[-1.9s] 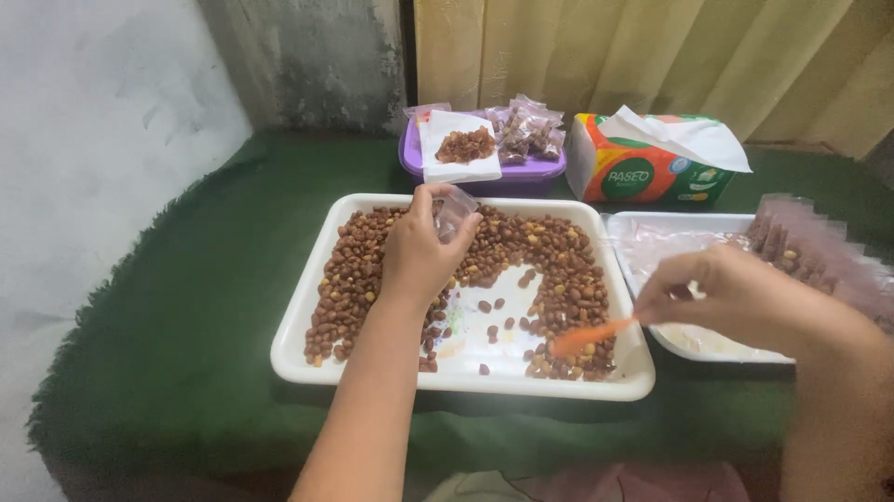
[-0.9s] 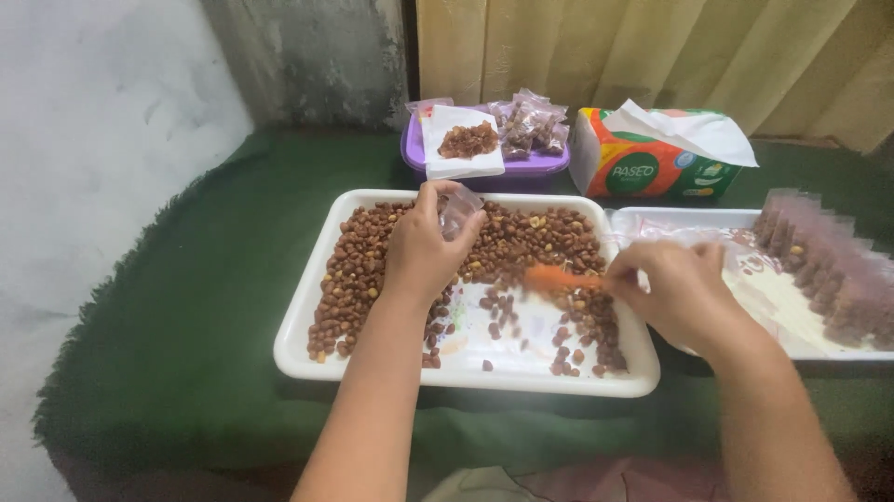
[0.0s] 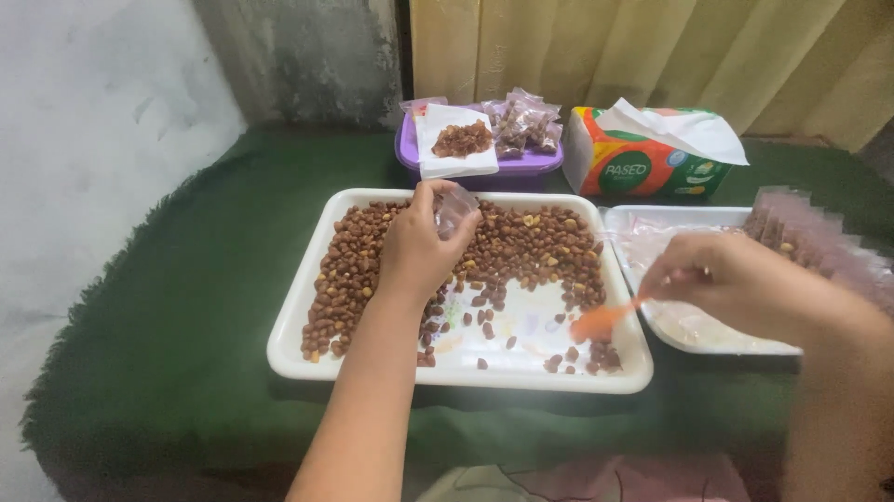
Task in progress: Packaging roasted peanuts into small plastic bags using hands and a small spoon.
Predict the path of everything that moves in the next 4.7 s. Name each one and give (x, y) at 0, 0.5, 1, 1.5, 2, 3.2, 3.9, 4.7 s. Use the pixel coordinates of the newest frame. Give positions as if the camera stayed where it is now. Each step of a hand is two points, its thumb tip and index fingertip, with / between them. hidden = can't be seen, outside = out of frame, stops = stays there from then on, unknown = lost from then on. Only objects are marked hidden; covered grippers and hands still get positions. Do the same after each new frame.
small orange plastic spoon: (606, 318) (600, 240) (574, 307) (541, 296) stops
right hand: (663, 298)/(653, 302) (645, 230)/(634, 227) (621, 294)/(623, 301) (640, 230)/(628, 185) (626, 234)/(632, 234) (635, 226)/(635, 229) (617, 213)/(622, 213) (565, 203)/(569, 205)

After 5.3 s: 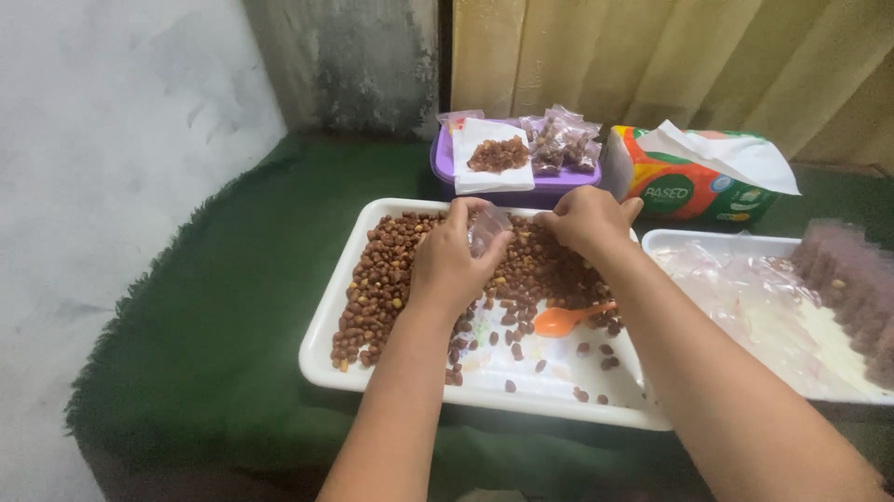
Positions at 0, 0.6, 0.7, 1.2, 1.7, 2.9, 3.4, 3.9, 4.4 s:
small clear plastic bag: (486, 227) (448, 211) (446, 210) (450, 212) (446, 209) (444, 208) (445, 211) (542, 240) (576, 250)
left hand: (509, 238)/(483, 210) (466, 211)/(437, 189) (464, 211)/(433, 188) (469, 215)/(441, 193) (463, 211)/(435, 191) (460, 207)/(431, 188) (463, 214)/(435, 192) (502, 218)/(485, 202) (452, 211)/(453, 209)
right hand: (547, 217)/(555, 226) (546, 212)/(547, 218) (531, 185)/(540, 186) (520, 137)/(520, 126) (492, 212)/(489, 210) (486, 204)/(483, 200) (521, 167)/(517, 160) (553, 248)/(558, 212) (593, 255)/(593, 237)

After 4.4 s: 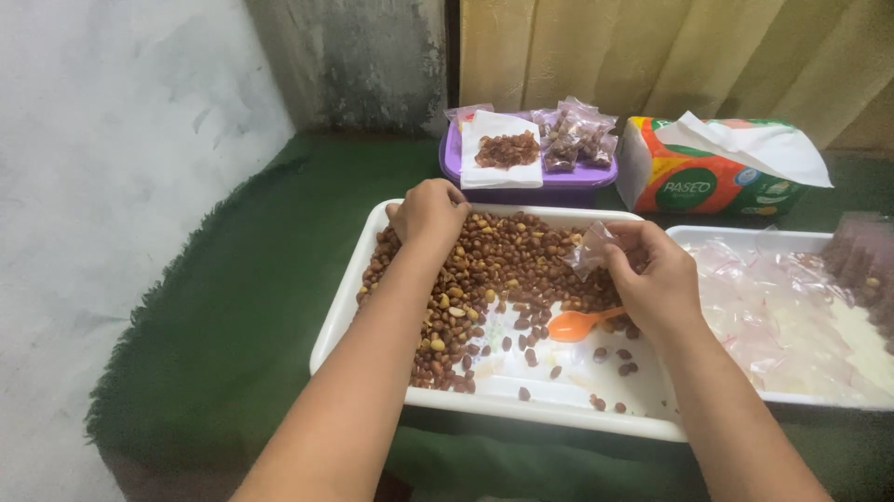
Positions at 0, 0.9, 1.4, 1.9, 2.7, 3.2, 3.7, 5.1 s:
small clear plastic bag: (591, 248) (587, 254) (629, 237) (634, 236) (634, 238) (630, 239) (631, 240) (615, 245)
left hand: (462, 209)/(463, 206) (531, 274)/(522, 269) (487, 229)/(485, 230) (480, 238)/(482, 239) (489, 253)/(478, 241) (472, 243)/(465, 234) (472, 259)/(466, 233) (447, 231)/(453, 222)
right hand: (609, 254)/(609, 234) (608, 254)/(609, 244) (656, 237)/(657, 223) (662, 239)/(665, 224) (659, 238)/(664, 224) (658, 239)/(661, 224) (658, 239)/(661, 224) (640, 242)/(643, 227)

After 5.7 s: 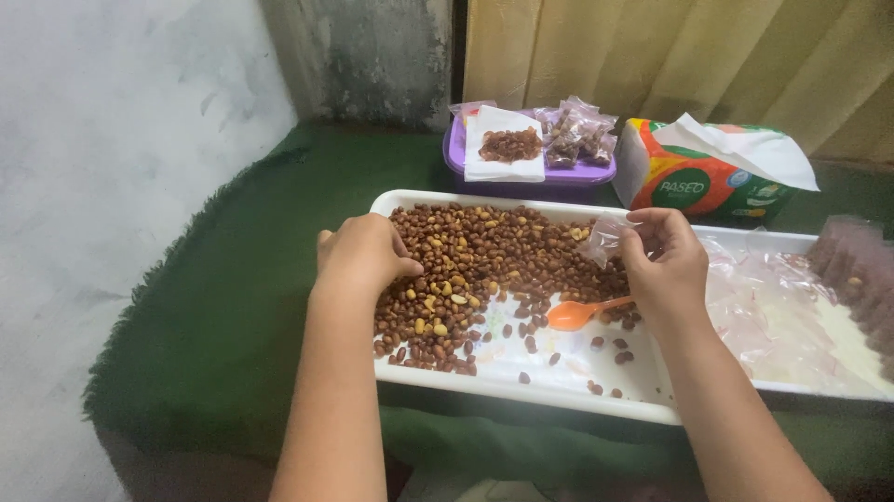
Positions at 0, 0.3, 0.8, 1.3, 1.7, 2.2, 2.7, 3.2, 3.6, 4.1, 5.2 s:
small orange plastic spoon: (588, 310) (588, 310) (588, 310) (588, 310) (588, 310) (588, 310) (588, 310) (588, 310) (588, 310) (588, 310) (582, 289)
small clear plastic bag: (603, 238) (605, 239) (604, 242) (602, 242) (609, 239) (592, 235) (590, 247) (560, 248) (425, 202) (424, 203) (499, 209)
left hand: (416, 270)/(407, 262) (421, 268)/(414, 263) (406, 254)/(408, 252) (479, 161)/(475, 159) (494, 120)/(495, 90) (544, 249)/(563, 224) (580, 277)/(578, 245) (570, 272)/(569, 215) (455, 213)/(430, 188) (451, 206)/(428, 190) (516, 215)/(498, 192)
right hand: (629, 238)/(631, 223) (631, 237)/(631, 223) (628, 237)/(631, 223) (627, 237)/(629, 224) (633, 235)/(635, 220) (619, 238)/(614, 218) (592, 256)/(597, 252) (569, 254)/(574, 261) (481, 301)/(461, 291) (471, 295)/(464, 293) (608, 304)/(614, 300)

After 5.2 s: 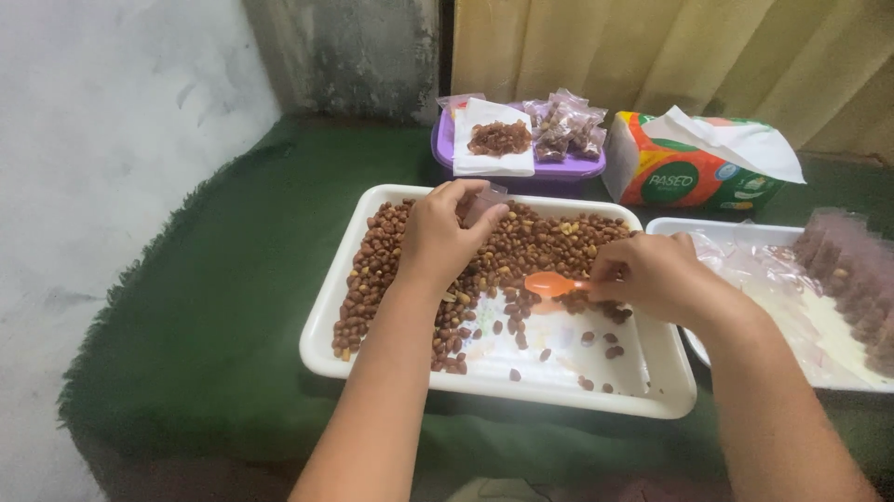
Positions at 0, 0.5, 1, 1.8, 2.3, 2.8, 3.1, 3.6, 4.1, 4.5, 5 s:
small orange plastic spoon: (568, 284) (554, 287) (548, 257) (560, 221) (543, 256) (542, 269) (543, 263) (568, 240) (574, 229) stops
small clear plastic bag: (485, 205) (485, 211) (488, 224) (513, 231) (471, 198) (472, 200) (477, 203) (500, 223) (516, 238) stops
left hand: (502, 211)/(484, 189) (506, 220)/(490, 195) (508, 231)/(496, 210) (530, 241)/(514, 217) (480, 197)/(468, 180) (491, 197)/(470, 179) (496, 201)/(475, 182) (516, 233)/(507, 206) (531, 250)/(520, 222) stops
right hand: (595, 299)/(602, 295) (578, 298)/(578, 292) (573, 271)/(576, 264) (579, 224)/(585, 223) (564, 258)/(564, 256) (578, 263)/(576, 259) (566, 270)/(565, 263) (588, 246)/(590, 244) (600, 230)/(592, 226) (595, 229)/(588, 228) (592, 225)/(590, 227)

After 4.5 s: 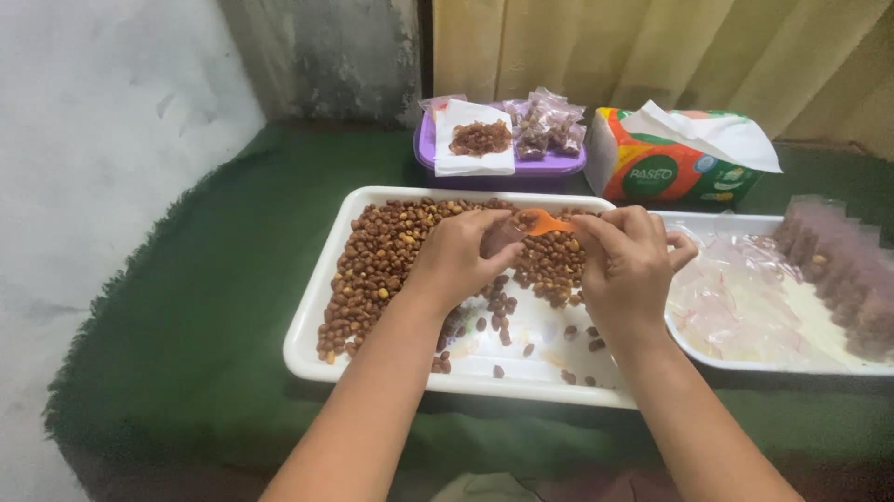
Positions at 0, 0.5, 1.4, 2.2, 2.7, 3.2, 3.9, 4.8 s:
small orange plastic spoon: (555, 224) (553, 223) (540, 254) (528, 245) (553, 221) (551, 225) (559, 211) (571, 230)
small clear plastic bag: (501, 236) (502, 236) (467, 199) (462, 204) (487, 225) (499, 233) (500, 235) (484, 218)
left hand: (515, 246)/(506, 217) (521, 247)/(508, 217) (479, 201)/(470, 177) (474, 203)/(458, 172) (503, 231)/(486, 187) (507, 245)/(500, 198) (515, 248)/(504, 201) (495, 226)/(484, 184)
right hand: (579, 222)/(572, 221) (575, 218)/(573, 220) (569, 256)/(561, 251) (552, 254)/(550, 253) (576, 226)/(576, 225) (583, 230)/(574, 225) (599, 218)/(581, 214) (604, 246)/(588, 235)

